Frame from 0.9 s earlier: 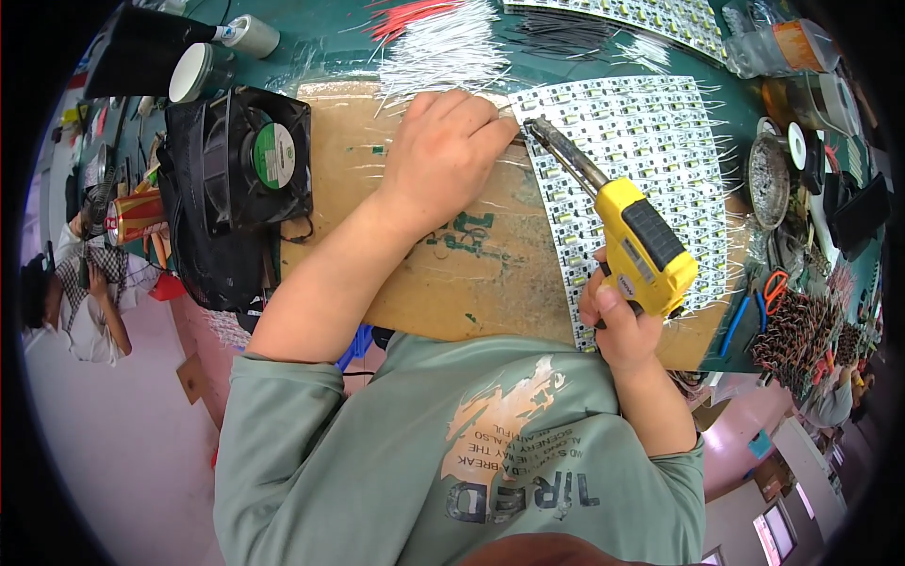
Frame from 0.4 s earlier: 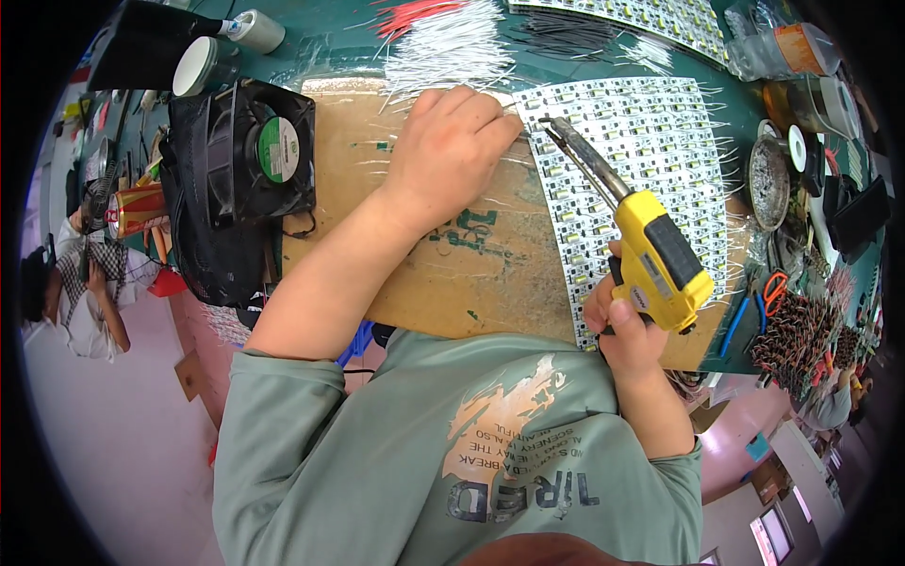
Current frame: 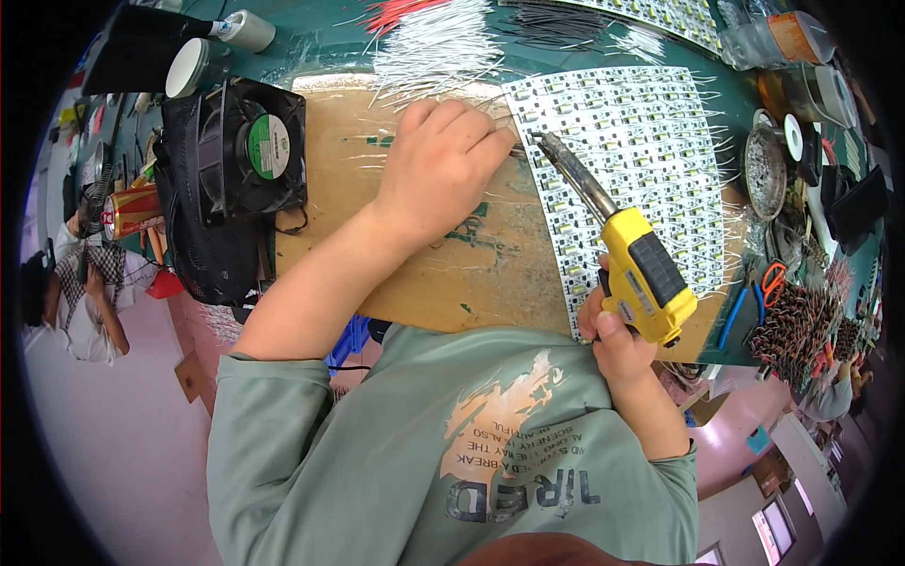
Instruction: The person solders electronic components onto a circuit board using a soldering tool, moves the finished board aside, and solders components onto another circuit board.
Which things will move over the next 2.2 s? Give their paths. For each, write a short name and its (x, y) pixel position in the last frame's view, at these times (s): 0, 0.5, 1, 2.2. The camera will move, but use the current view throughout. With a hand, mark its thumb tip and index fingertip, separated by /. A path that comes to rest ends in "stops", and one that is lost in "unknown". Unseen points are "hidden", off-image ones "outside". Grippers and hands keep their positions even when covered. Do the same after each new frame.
yellow soldering gun: (636, 260) (631, 255) (628, 251) (636, 280)
left hand: (489, 148)/(509, 140) (494, 153)/(508, 143) (494, 150)/(512, 140) (497, 176)/(520, 164)
right hand: (595, 315)/(603, 258) (593, 307)/(599, 263) (589, 307)/(595, 270) (599, 331)/(601, 288)

